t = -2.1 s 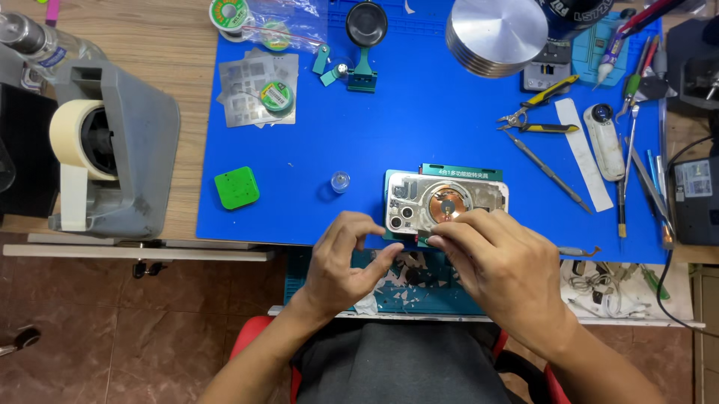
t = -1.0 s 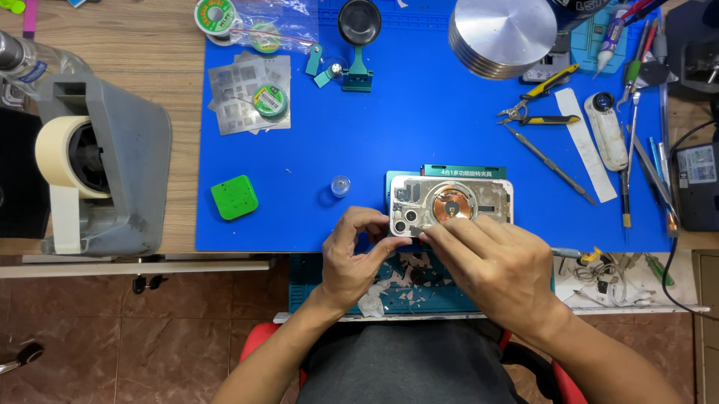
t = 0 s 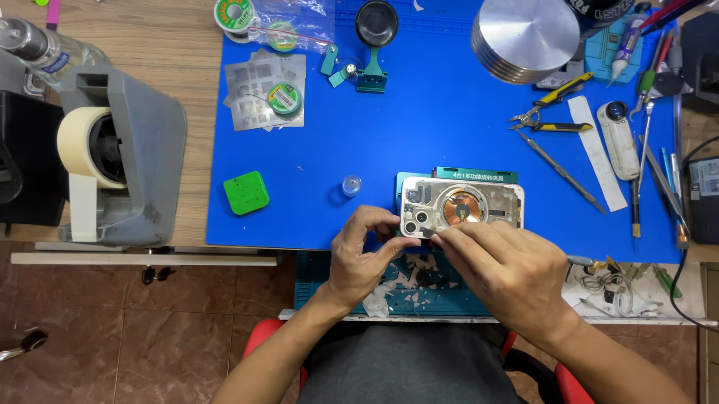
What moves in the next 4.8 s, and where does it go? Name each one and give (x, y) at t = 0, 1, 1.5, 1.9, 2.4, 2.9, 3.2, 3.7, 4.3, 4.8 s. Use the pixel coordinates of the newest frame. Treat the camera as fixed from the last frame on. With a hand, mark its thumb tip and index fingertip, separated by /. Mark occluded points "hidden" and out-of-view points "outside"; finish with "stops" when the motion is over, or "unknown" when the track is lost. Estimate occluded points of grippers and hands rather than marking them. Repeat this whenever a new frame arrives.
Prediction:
gray flat-bladed scraper: (528, 252) (528, 252) (527, 249) (528, 243) (528, 240) (529, 242) (529, 245) (538, 251) (590, 322) (569, 339)
left hand: (414, 242)/(395, 221) (414, 242)/(395, 221) (415, 243)/(396, 221) (413, 242)/(396, 221) (413, 242)/(393, 222) (415, 242)/(395, 222) (415, 242)/(397, 221) (414, 244)/(398, 227) (411, 232)/(416, 238) (410, 257)/(401, 259)
right hand: (435, 242)/(444, 231) (432, 239)/(436, 233) (431, 240)/(437, 232) (433, 234)/(442, 236) (434, 229)/(448, 239) (434, 229)/(444, 236) (433, 233)/(439, 233) (441, 240)/(445, 233) (546, 288)/(553, 277) (531, 315)/(539, 303)

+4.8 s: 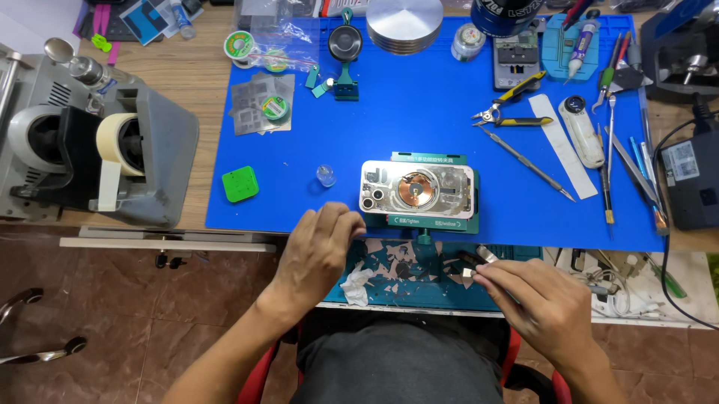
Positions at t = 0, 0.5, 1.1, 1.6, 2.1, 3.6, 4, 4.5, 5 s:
gray flat-bladed scraper: (511, 301) (471, 303) (479, 290) (485, 254) (516, 197) (606, 223) (597, 273) (569, 262) (532, 277)
left hand: (360, 225)/(355, 229) (371, 241)/(356, 227) (315, 205)/(334, 214) (337, 156)/(388, 165) (330, 175)/(393, 179) (338, 315)/(344, 292) (456, 267)/(449, 210) (452, 256)/(439, 198) (447, 231)/(437, 219)
right hand: (477, 282)/(481, 268) (424, 295)/(428, 284) (452, 278)/(453, 268) (452, 235)/(455, 219) (482, 189)/(472, 181) (584, 239)/(579, 197) (558, 240)/(552, 225) (526, 234)/(523, 205) (477, 239)/(481, 219)

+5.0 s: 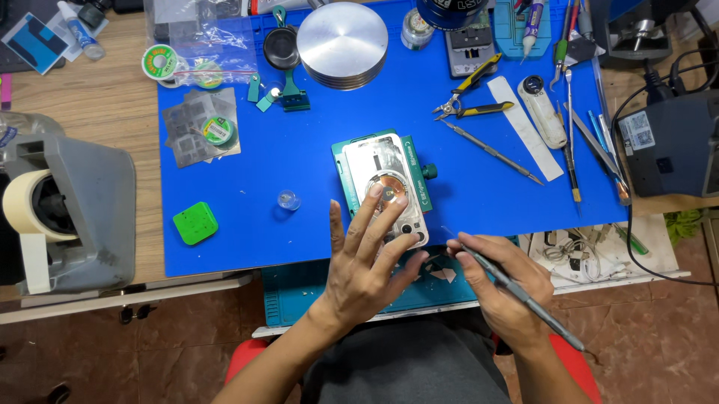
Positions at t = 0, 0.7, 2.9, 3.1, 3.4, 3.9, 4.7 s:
gray flat-bladed scraper: (519, 294) (480, 200) (442, 186) stops
silver craft knife: hidden outside (660, 199) (564, 322) (484, 353) (448, 328) (451, 310)
left hand: (428, 250)/(416, 241) (397, 262)/(391, 237) (353, 325)/(346, 298) (405, 317)/(405, 305) (394, 279)/(382, 265) (427, 250)/(415, 243) (424, 243)/(418, 241)
right hand: (459, 258)/(460, 235) (461, 222)/(504, 251) (659, 178)/(666, 166) (543, 257)/(539, 245) (477, 286)/(475, 247) (441, 275)/(441, 252) (433, 272)/(432, 257)

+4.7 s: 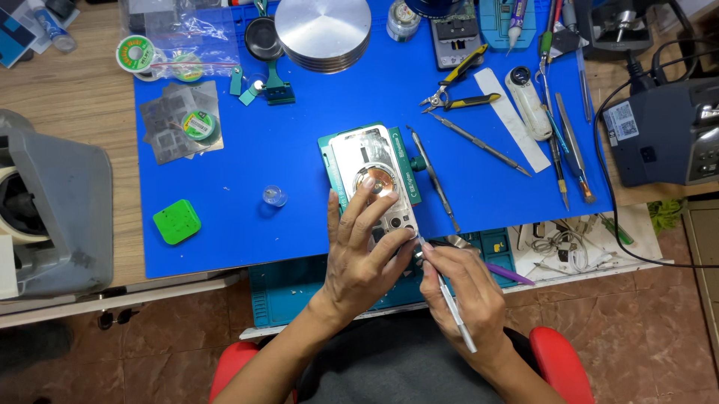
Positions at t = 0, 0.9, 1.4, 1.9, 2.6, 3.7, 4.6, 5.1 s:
silver craft knife: (448, 299) (446, 292) (448, 289) (453, 287) (453, 288) (451, 274) (467, 300) (451, 305)
left hand: (416, 236)/(410, 234) (416, 236)/(410, 238) (415, 235)/(411, 237) (416, 237)/(412, 237) (414, 237)/(411, 235) (399, 240)/(398, 230) (416, 289)/(397, 283) (418, 237)/(411, 235)
right hand: (426, 264)/(425, 250) (422, 258)/(422, 244) (424, 257)/(422, 241) (426, 254)/(424, 238) (425, 255)/(422, 238) (424, 246)/(423, 228) (439, 273)/(434, 255) (429, 274)/(427, 253)

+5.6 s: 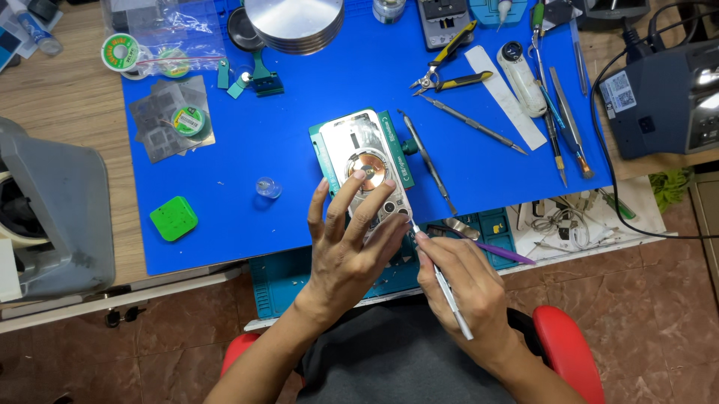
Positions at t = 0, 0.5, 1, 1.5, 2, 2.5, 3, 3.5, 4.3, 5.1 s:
silver craft knife: (445, 288) (440, 281) (444, 285) (455, 286) (445, 289) (437, 290) (441, 282) (450, 272) (609, 313) (514, 249)
left hand: (409, 219)/(400, 215) (407, 217)/(400, 213) (408, 218)/(399, 214) (409, 218)/(396, 219) (406, 218)/(390, 218) (405, 219)/(389, 219) (407, 219)/(388, 218) (414, 221)/(409, 208) (457, 229)/(461, 220) (452, 292)/(441, 287)
right hand: (421, 257)/(418, 237) (421, 249)/(415, 229) (421, 251)/(416, 229) (428, 253)/(423, 236) (419, 255)/(416, 235) (417, 255)/(413, 238) (418, 249)/(413, 227) (423, 246)/(418, 222) (577, 264)/(571, 243) (474, 234)/(474, 208)

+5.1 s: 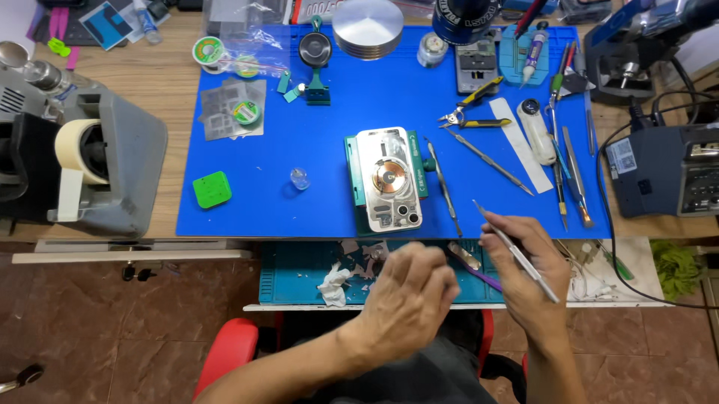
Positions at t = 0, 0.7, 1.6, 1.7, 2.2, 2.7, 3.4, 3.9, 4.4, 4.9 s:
gray flat-bladed scraper: (443, 186) (443, 186) (443, 186) (443, 186) (443, 186) (443, 186) (443, 186) (443, 186) (490, 165) (498, 175)
silver craft knife: (518, 256) (468, 162) (427, 146) (422, 148) (436, 139) (427, 214) (477, 172) (464, 195) (499, 172) (466, 157)
left hand: (457, 285)/(448, 279) (413, 235)/(397, 222) (429, 224)/(395, 186) (429, 223)/(395, 186) (429, 225)/(399, 191) (421, 231)/(392, 194) (404, 241)/(371, 207) (342, 197)/(357, 179) (341, 188)/(354, 165) (339, 177)/(365, 156)
right hand: (484, 238)/(487, 215) (439, 180)/(425, 192) (416, 181)/(426, 99) (415, 187)/(419, 106) (424, 173)/(443, 91) (431, 223)/(418, 211) (472, 176)/(474, 178) (462, 200)/(470, 203) (498, 177)/(503, 176) (450, 162)/(436, 179)

